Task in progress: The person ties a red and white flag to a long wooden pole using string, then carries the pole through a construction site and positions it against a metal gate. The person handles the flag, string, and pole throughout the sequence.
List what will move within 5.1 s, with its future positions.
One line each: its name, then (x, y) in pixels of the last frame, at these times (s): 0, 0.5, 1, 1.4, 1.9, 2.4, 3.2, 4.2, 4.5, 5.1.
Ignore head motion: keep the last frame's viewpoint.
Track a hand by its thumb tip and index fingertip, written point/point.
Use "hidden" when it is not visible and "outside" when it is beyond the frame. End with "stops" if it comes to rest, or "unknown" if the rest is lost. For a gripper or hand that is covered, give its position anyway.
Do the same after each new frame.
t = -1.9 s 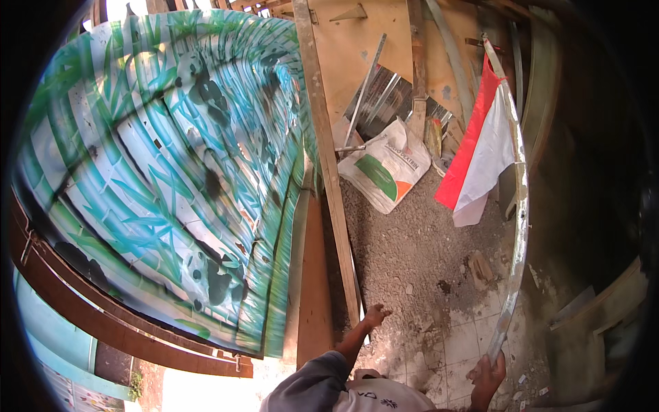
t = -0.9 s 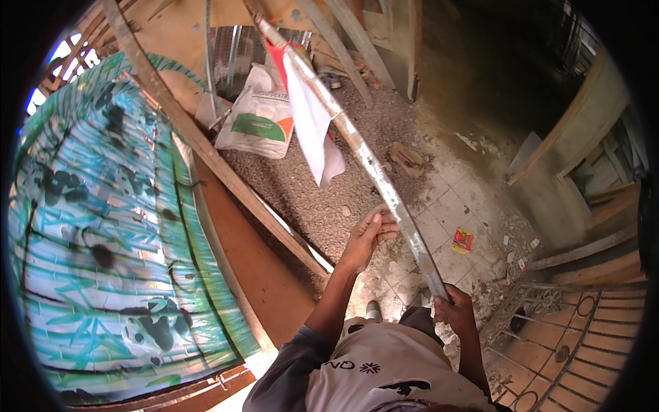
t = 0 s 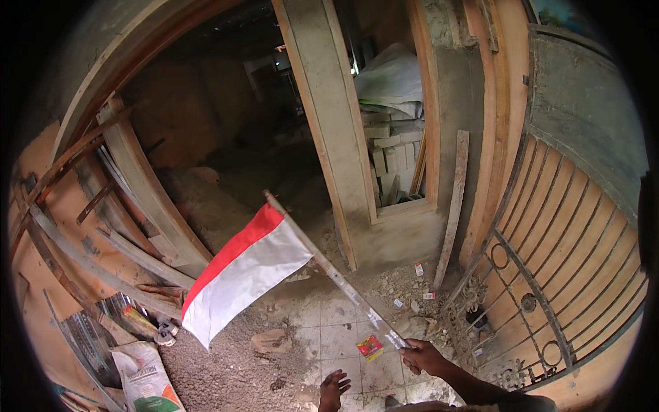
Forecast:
wooden pole with red and white flag: (321, 260) (328, 231) (179, 310) (105, 367) (211, 230) (308, 198) (220, 228) (207, 201) (210, 186) (223, 175)
left hand: (340, 372)/(342, 370) (357, 337)/(362, 335) (283, 353)/(290, 350) (266, 361)/(272, 357) (281, 345)/(287, 343) (314, 308)/(319, 307) (266, 245)/(260, 248) (241, 234)/(240, 237) (248, 214)/(247, 218) (252, 199)/(251, 202)
right hand: (404, 352)/(400, 351) (402, 335)/(403, 335) (283, 349)/(282, 344) (233, 366)/(229, 361) (290, 303)/(288, 305) (367, 279)/(366, 278) (296, 275)/(293, 271) (260, 225)/(255, 222) (274, 153)/(269, 148) (278, 134)/(271, 130)

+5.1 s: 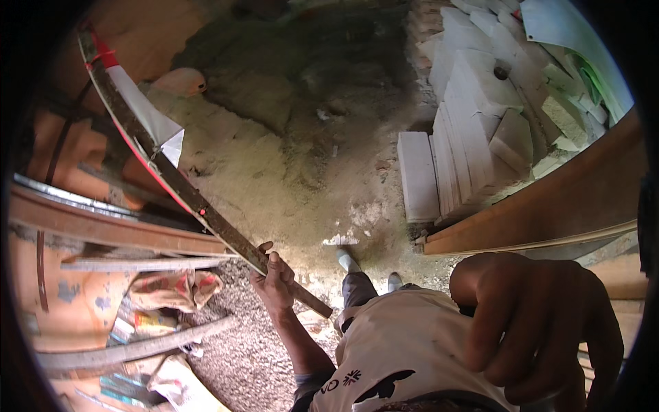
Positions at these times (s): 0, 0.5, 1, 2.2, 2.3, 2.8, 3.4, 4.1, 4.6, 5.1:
wooden pole with red and white flag: (170, 180) (174, 121) (181, 117) (204, 91) (187, 89) (163, 120) (164, 139) (151, 119) (150, 103) (153, 102)
left hand: (275, 250)/(272, 241) (236, 201)/(238, 194) (233, 185)/(233, 178) (219, 206)/(205, 211) (221, 224)/(213, 230) (321, 273)/(328, 276) (306, 254)/(312, 259) (311, 253)/(318, 257) (283, 250)/(289, 255) (297, 246)/(303, 253)

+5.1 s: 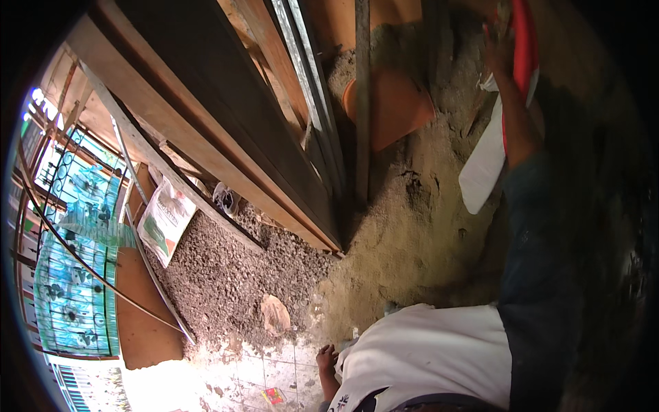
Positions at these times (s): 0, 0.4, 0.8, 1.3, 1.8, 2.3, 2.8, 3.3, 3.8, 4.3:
wooden pole with red and white flag: (492, 88) (499, 83) (498, 87) (485, 121) hidden hidden hidden hidden hidden hidden
left hand: (332, 344)/(329, 344) (327, 349)/(325, 349) (330, 334)/(326, 333) (332, 356)/(331, 355) (322, 403)/(325, 402) (279, 408)/(282, 406) (230, 401)/(232, 400) outside (197, 408)/(199, 408) outside
right hand: (483, 21)/(498, 20) (498, 14)/(511, 13) (491, 27)/(504, 22) (379, 280)/(385, 273) (348, 293)/(351, 291) (270, 341)/(275, 337) (189, 364)/(189, 359) (206, 350)/(208, 345) (193, 357)/(194, 357) (155, 382)/(157, 380)

